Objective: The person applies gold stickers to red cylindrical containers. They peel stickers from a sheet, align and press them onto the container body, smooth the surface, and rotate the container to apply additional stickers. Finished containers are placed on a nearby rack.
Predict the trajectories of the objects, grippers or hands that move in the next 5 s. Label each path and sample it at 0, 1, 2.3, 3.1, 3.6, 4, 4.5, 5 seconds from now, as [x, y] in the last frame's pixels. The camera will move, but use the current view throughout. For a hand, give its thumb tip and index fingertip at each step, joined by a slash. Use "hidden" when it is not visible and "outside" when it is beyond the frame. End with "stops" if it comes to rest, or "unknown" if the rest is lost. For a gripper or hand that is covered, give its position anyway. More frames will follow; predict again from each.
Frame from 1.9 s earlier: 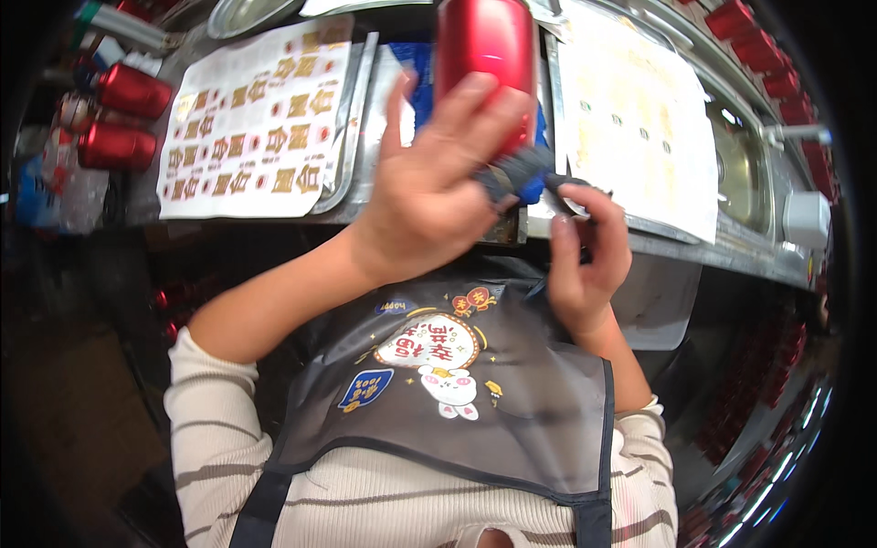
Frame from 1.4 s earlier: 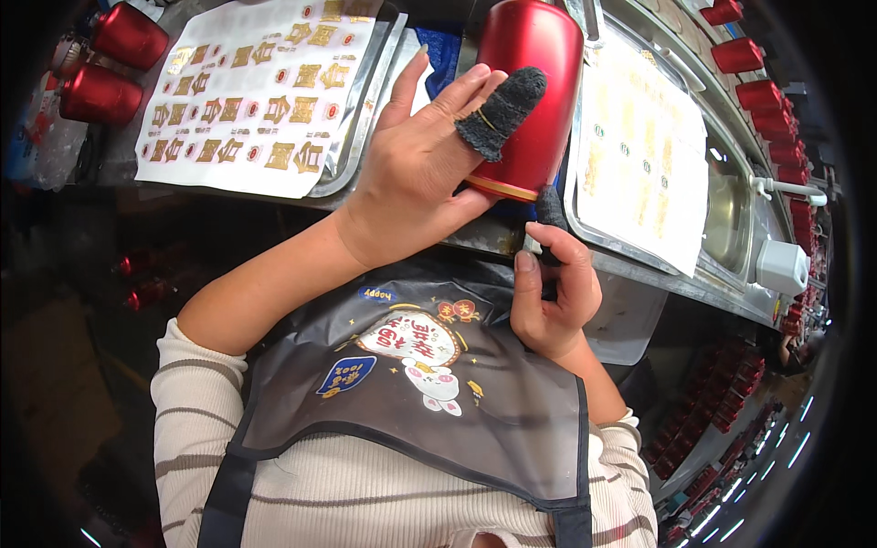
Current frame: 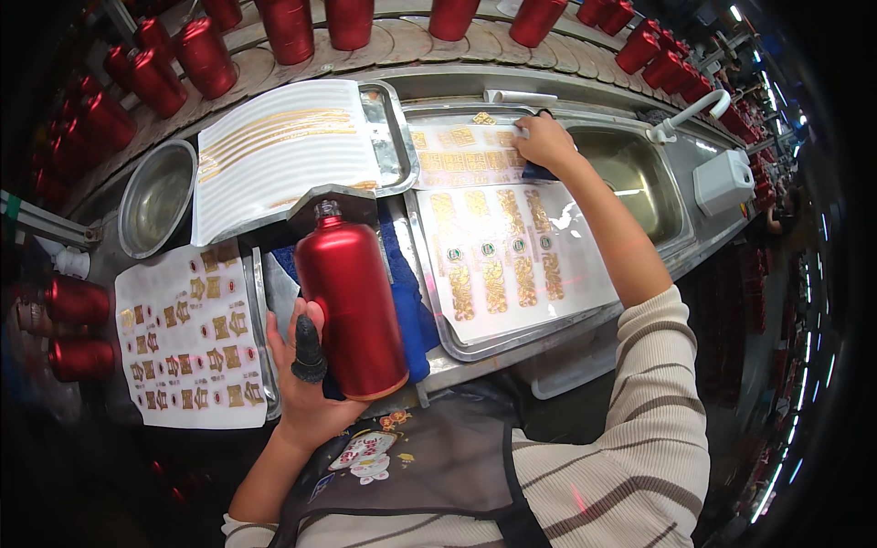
red bottle: [351, 304] [366, 294] [356, 304] [357, 306] [354, 301] stops
dark blue scraper card: [539, 171] [561, 225] [432, 378] [427, 380] [371, 316] [346, 247] [401, 284] [350, 406]
gold square-seal text sticker: [508, 138] [480, 176] [362, 292] [363, 295] [354, 295] stops
left hand: [383, 381]/[311, 306] [385, 371]/[321, 295] [355, 322]/[324, 280] [349, 320]/[326, 292] [365, 334]/[324, 267] [304, 322]/[325, 266] [304, 320]/[325, 265] [303, 395]/[257, 304]
right hand: [517, 140]/[520, 128] [508, 169]/[509, 161] [373, 323]/[401, 246] [378, 317]/[401, 250] [382, 311]/[364, 282] [351, 319]/[325, 308] [408, 299]/[402, 274] [387, 420]/[382, 417]

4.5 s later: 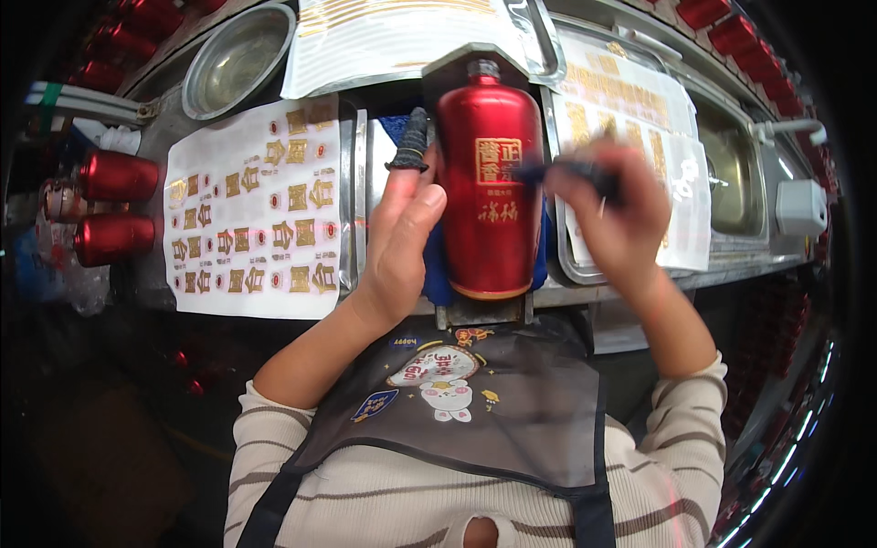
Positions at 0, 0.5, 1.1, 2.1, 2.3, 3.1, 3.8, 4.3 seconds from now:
red bottle: [489, 185] [491, 180] [495, 185] [526, 193] [529, 197] [524, 193] [493, 181] [483, 189]
dark blue scraper card: [551, 174] [467, 295] [565, 281] [584, 269] [584, 275] [588, 288] [550, 272] [534, 269]
gold two-character logo sticker: [185, 188] [185, 188] [185, 188] [191, 178] [195, 172] [175, 165] [466, 303] [492, 194]
left hand: [436, 189]/[457, 141] [407, 277]/[376, 164] [501, 286]/[468, 179] [201, 158]/[181, 141] [200, 152]/[188, 137] [179, 144]/[174, 145] [447, 216]/[441, 117] [478, 125]/[479, 79]
right hand: [550, 193]/[558, 163] [501, 319]/[502, 313] [548, 221]/[548, 204] [574, 219]/[575, 191] [575, 221]/[575, 193] [570, 233]/[573, 188] [510, 277]/[551, 168] [509, 203]/[532, 136]

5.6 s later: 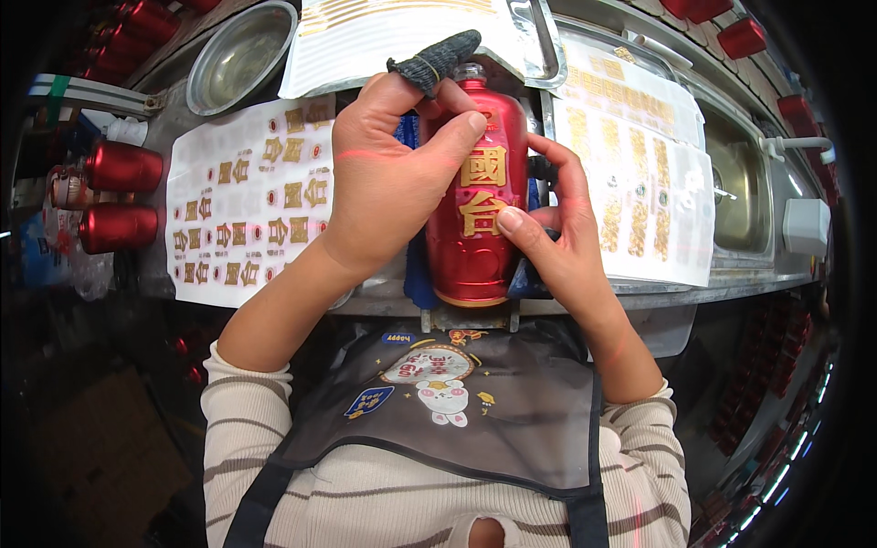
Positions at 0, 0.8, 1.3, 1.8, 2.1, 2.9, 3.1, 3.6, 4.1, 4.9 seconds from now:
dark blue scraper card: [526, 278] [542, 251] [543, 208] [545, 205] [543, 194] [544, 276] [541, 272] [542, 268] [534, 137] [540, 239]
gold two-character logo sticker: [482, 185] [491, 179] [488, 188] [491, 187] [492, 184] [492, 174] [491, 170] [496, 167] [504, 178] [492, 166]
left hand: [475, 121]/[471, 67] [489, 218]/[447, 135] [474, 111]/[449, 100] [480, 112]/[452, 94] [474, 99]/[451, 92] [475, 213]/[424, 196] [469, 209]/[422, 193] [476, 213]/[434, 181] [488, 232]/[434, 153] [450, 201]/[442, 157]
right hand: [500, 212]/[527, 143] [498, 213]/[507, 121] [507, 128]/[518, 100] [503, 124]/[516, 102] [506, 108]/[514, 100] [517, 203]/[536, 144] [517, 200]/[537, 139] [528, 180]/[541, 141] [517, 135]/[526, 98] [527, 280]/[501, 281]

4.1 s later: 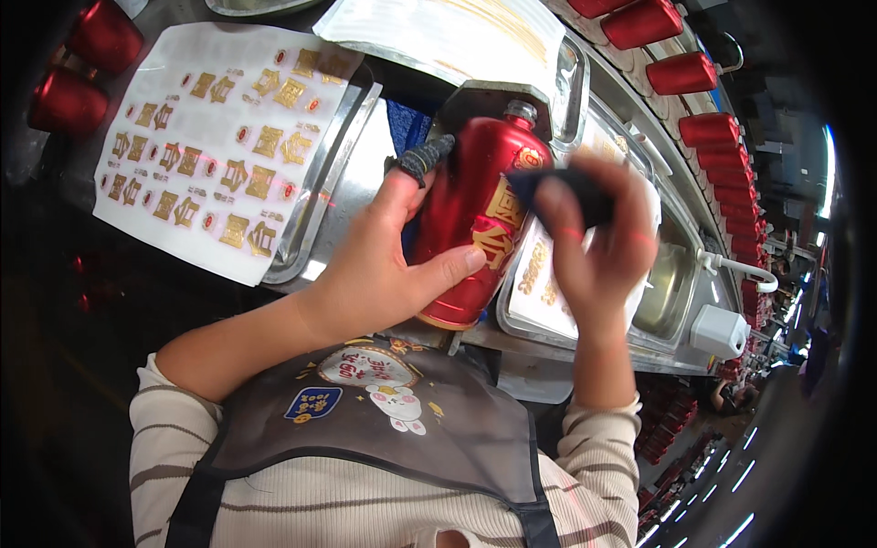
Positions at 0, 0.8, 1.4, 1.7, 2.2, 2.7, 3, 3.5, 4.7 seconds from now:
dark blue scraper card: [559, 195] [524, 279] [549, 257] [549, 242] [482, 317] [483, 320] [482, 320] [519, 301] [545, 236]
gold two-character logo sticker: [503, 212] [507, 200] [498, 208] [492, 201] [485, 199] [488, 204] [494, 209] [499, 202] [501, 196]
left hand: [473, 257]/[441, 161] [462, 218]/[453, 169] [460, 250]/[469, 195] [452, 291]/[441, 266] [421, 245]/[424, 206] [449, 207]/[412, 185] [479, 231]/[454, 200] [491, 209]/[455, 180] [469, 231]/[452, 180]
right hand: [543, 185]/[572, 161] [493, 310]/[483, 308] [554, 232]/[575, 230] [564, 229]/[568, 227] [485, 245]/[510, 240] [491, 249]/[514, 243] [490, 253]/[517, 246] [535, 233]/[533, 239] [530, 234]/[542, 224]

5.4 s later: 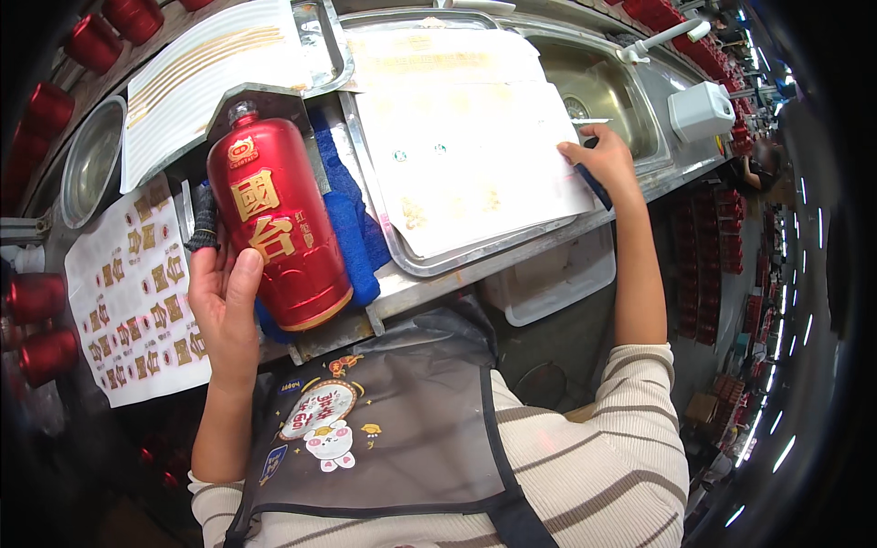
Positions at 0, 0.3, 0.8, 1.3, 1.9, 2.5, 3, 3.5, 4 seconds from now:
dark blue scraper card: [595, 185] [608, 176] [524, 250] [444, 324] [432, 285] [429, 282] stops
gold band sticker with green emblem: hidden [560, 130] [283, 390] [268, 356] [275, 296] [277, 294] [278, 293] [292, 285] [279, 293]
left hand: [242, 253]/[240, 224] [226, 256]/[221, 217] [321, 262]/[357, 187] [261, 347]/[247, 302] [248, 287]/[235, 277] [252, 280]/[242, 279] stops
right hand: [559, 144]/[583, 132] [574, 140]/[581, 148] [471, 300]/[501, 261] [369, 307]/[387, 293] [349, 251]/[365, 246] stops

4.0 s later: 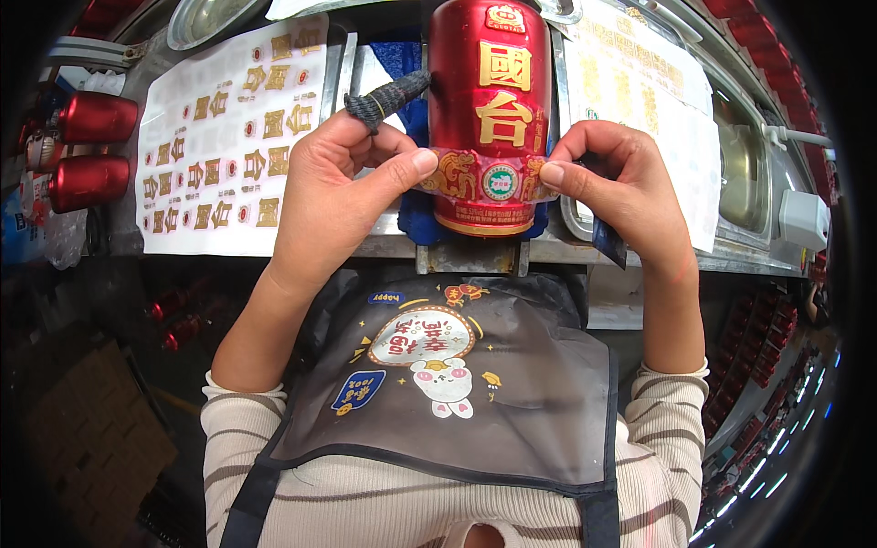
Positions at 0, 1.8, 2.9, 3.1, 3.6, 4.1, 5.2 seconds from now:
dark blue scraper card: [610, 240] [586, 245] hidden hidden hidden hidden hidden
left hand: [432, 157]/[413, 154] [482, 185]/[442, 89] [467, 197]/[429, 107] [472, 207]/[433, 106] [455, 197]/[430, 106] [451, 186]/[428, 107] [461, 201]/[427, 108]
right hand: [543, 171]/[556, 177] [524, 176]/[547, 132] [537, 198]/[550, 137] [520, 210]/[546, 135] [543, 192]/[552, 133] [545, 193]/[550, 134] [534, 195]/[545, 132]

